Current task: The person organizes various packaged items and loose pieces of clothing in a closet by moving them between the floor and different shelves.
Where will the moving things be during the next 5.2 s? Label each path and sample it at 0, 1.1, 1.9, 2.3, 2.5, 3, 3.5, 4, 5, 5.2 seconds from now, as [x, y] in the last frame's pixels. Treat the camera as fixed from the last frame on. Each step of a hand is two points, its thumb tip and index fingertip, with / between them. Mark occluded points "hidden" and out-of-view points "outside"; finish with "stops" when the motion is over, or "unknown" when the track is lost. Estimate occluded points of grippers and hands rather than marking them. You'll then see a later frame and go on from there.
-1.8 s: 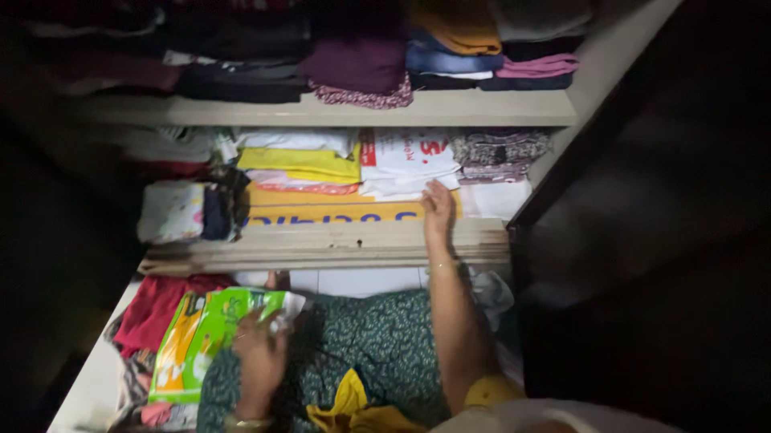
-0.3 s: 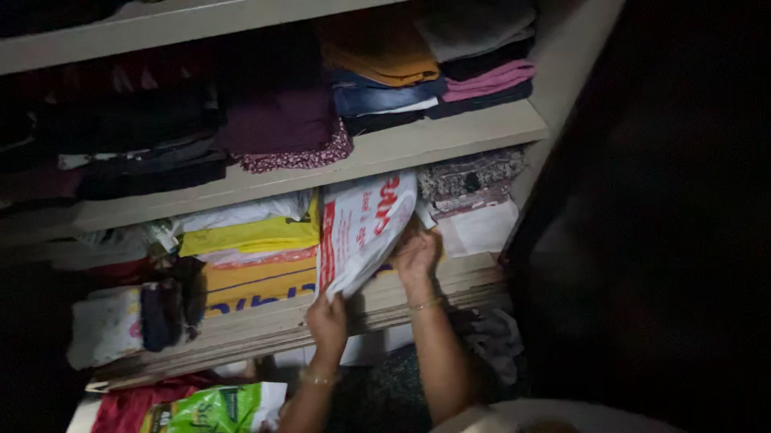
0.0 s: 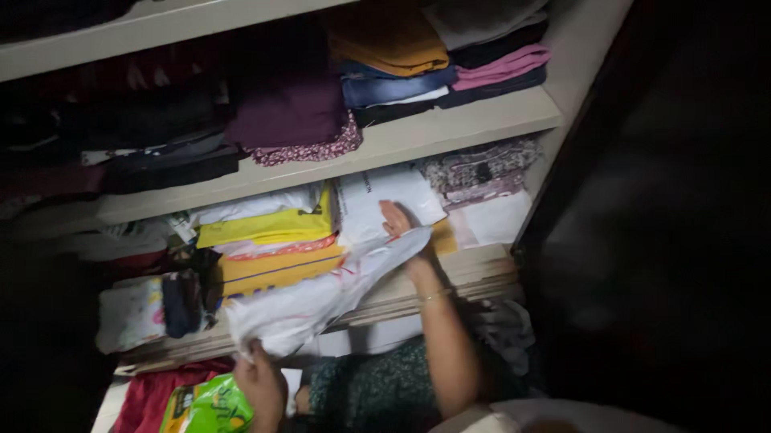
white plastic bag with red and purple lettering: [319, 298] [321, 301] [337, 361] [352, 391] [359, 396] [360, 407] [390, 428] [382, 426] outside outside
left hand: [266, 345]/[270, 359] [307, 364]/[293, 364] [266, 308]/[268, 312] outside/[400, 414] [397, 430]/[403, 428] [335, 413]/[340, 412] outside/[334, 432] outside outside outside
right hand: [404, 218]/[397, 202] [358, 266]/[347, 250] [411, 408]/[407, 402] outside [420, 427]/[414, 412] outside/[436, 406] [484, 411]/[472, 406] [455, 368]/[462, 340] outside outside

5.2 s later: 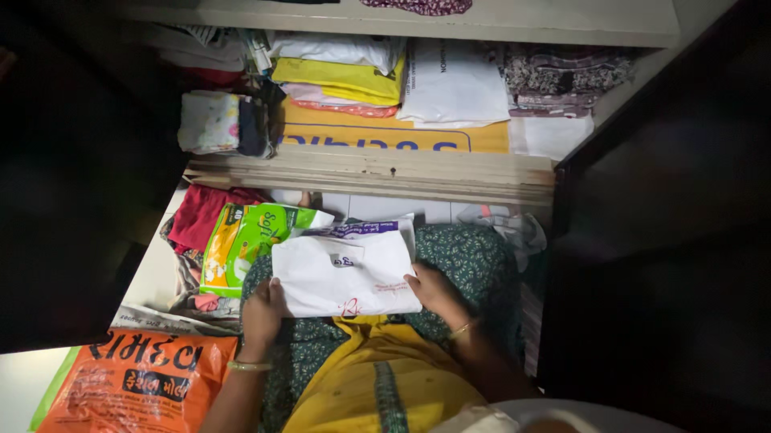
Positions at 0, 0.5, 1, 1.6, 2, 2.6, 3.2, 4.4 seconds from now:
white plastic bag with red and purple lettering: [346, 271] [351, 261] [346, 257] [338, 263] [296, 287] outside outside outside
left hand: [275, 282]/[274, 284] [344, 295]/[344, 264] [328, 259]/[318, 232] [350, 314]/[358, 272] [314, 276]/[325, 249] outside/[173, 423] outside/[94, 430] [214, 310]/[189, 294]
right hand: [402, 278]/[403, 270] [360, 293]/[351, 264] [357, 260]/[361, 240] [376, 247]/[387, 225] [406, 221]/[396, 208] [261, 355]/[247, 327] [210, 361]/[176, 345] [339, 230]/[331, 216]

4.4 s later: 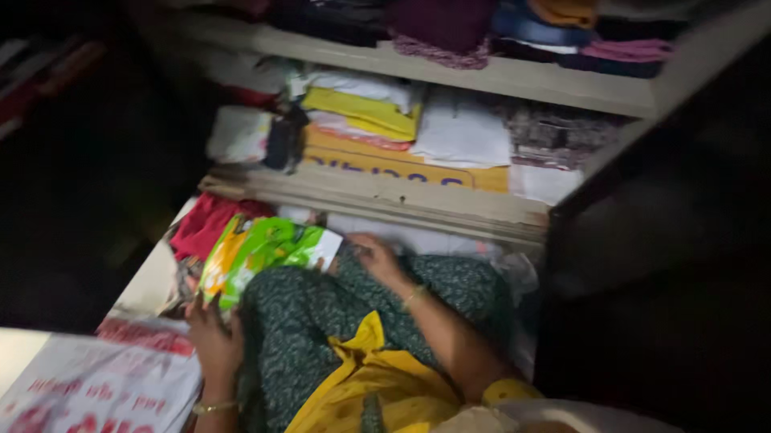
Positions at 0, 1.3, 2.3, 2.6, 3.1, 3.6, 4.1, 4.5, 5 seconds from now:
white plastic bag with red and black stripe: [463, 129] [484, 133] [318, 258] [307, 286] [307, 280] [307, 286] [311, 287] stops
left hand: [236, 310]/[215, 292] [472, 160]/[475, 140] [252, 276]/[256, 280] [229, 314]/[235, 311] [295, 324]/[293, 283] [264, 279]/[266, 260] [309, 324]/[308, 310] [306, 305]/[308, 295] [308, 292]/[309, 270]
right hand: [359, 253]/[353, 238] [482, 191]/[486, 182] [400, 232]/[386, 224] [372, 251]/[370, 247] [369, 252]/[380, 238] [356, 294]/[351, 248] [382, 312]/[379, 291] [399, 296]/[402, 285] [400, 295]/[398, 286]

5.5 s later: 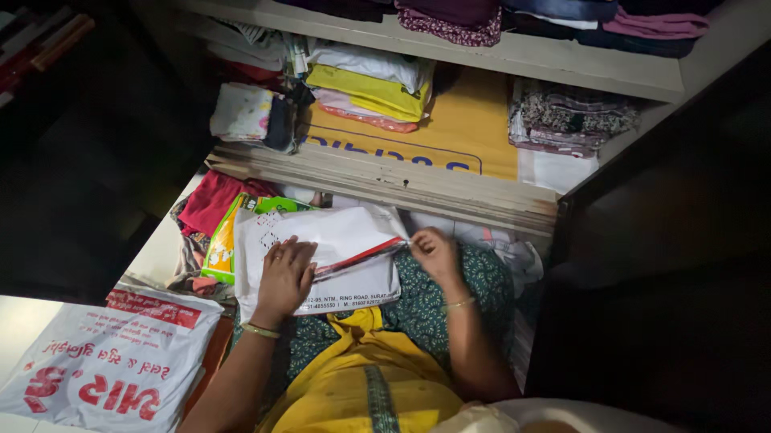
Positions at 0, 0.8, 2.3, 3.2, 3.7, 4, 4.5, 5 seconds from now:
white plastic bag with red and black stripe: [319, 259] [322, 257] [321, 254] [324, 255] [323, 254] [326, 255] [321, 251] [202, 305]
left hand: [313, 267]/[314, 246] [299, 275]/[309, 245] [310, 263]/[309, 259] [334, 276]/[340, 271] [346, 288]/[356, 282] [333, 298]/[318, 241] [305, 298]/[287, 249] [214, 346]/[174, 337]
right hand: [407, 252]/[409, 246] [422, 243]/[429, 239] [412, 242]/[415, 240] [413, 271]/[410, 268] [380, 241]/[388, 219] [352, 272]/[366, 238] [360, 299]/[339, 262] [307, 266]/[285, 244]

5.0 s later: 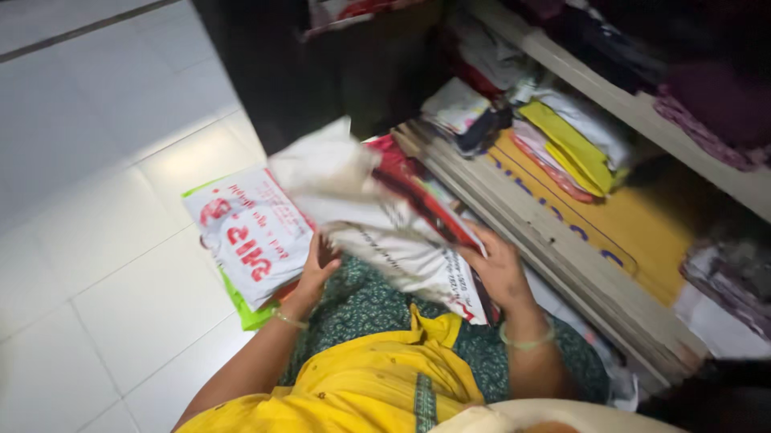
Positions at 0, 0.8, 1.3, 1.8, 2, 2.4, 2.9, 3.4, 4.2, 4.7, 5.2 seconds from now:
white plastic bag with red and black stripe: [376, 223] [243, 229] [256, 228] [349, 214] [349, 214] hidden hidden hidden hidden hidden hidden
pale pink and grey patterned cloth: [618, 382] [618, 382] [618, 382] [618, 382] [618, 382] [630, 355] [641, 259] [668, 228] [675, 211] [657, 217] [625, 240]
left hand: [339, 257]/[314, 229] [210, 237]/[217, 239] [268, 224]/[245, 196] [346, 215]/[336, 195] [430, 245]/[431, 228] [518, 280]/[527, 263] [596, 225]/[600, 208] [611, 206]/[626, 179] [605, 205]/[621, 175] [600, 210]/[612, 182] [586, 213]/[609, 193]
right hand: [456, 251]/[452, 222] [309, 245]/[307, 217] [326, 262]/[329, 231] [569, 303]/[570, 304] [609, 356]/[615, 365] [612, 347]/[620, 347] [686, 269]/[711, 266] [641, 216]/[688, 211] [664, 171]/[696, 165] [629, 199]/[657, 183] [605, 236]/[617, 213]

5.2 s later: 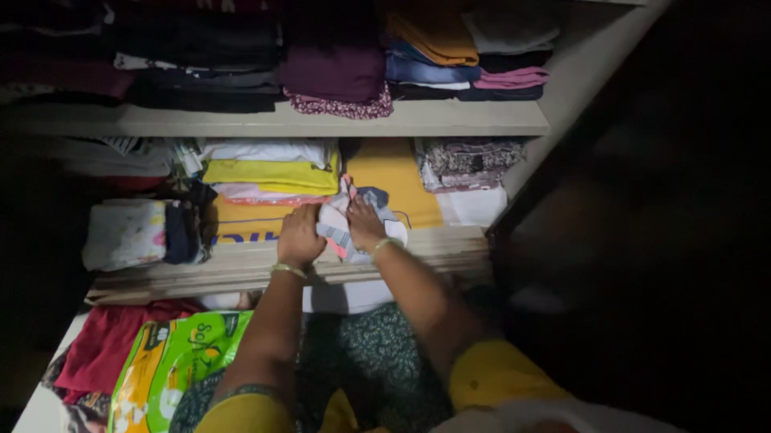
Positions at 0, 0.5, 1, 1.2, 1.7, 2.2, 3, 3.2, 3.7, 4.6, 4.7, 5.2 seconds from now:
pale pink and grey patterned cloth: [361, 223] [391, 211] [378, 189] [381, 188] [386, 184] [381, 177] [368, 175] [367, 176] [360, 183] [360, 240] [358, 234] [405, 224]
left hand: [319, 233]/[318, 206] [320, 225]/[317, 215] [322, 222]/[319, 212] [324, 223]/[322, 212] [325, 220]/[324, 207] [326, 212]/[323, 202] [325, 215]/[321, 203] [324, 216]/[319, 204] [319, 219]/[316, 211] [320, 225]/[315, 215] [320, 223]/[317, 216] [324, 217]/[326, 213]
right hand: [350, 226]/[341, 204] [392, 207]/[395, 190] [378, 182]/[387, 166] [386, 186]/[389, 177] [385, 164]/[387, 150] [376, 141]/[380, 128] [344, 146]/[347, 135] [342, 153]/[345, 141] [350, 177]/[345, 160] [354, 232]/[348, 222] [378, 225]/[368, 222] [398, 231]/[383, 225]

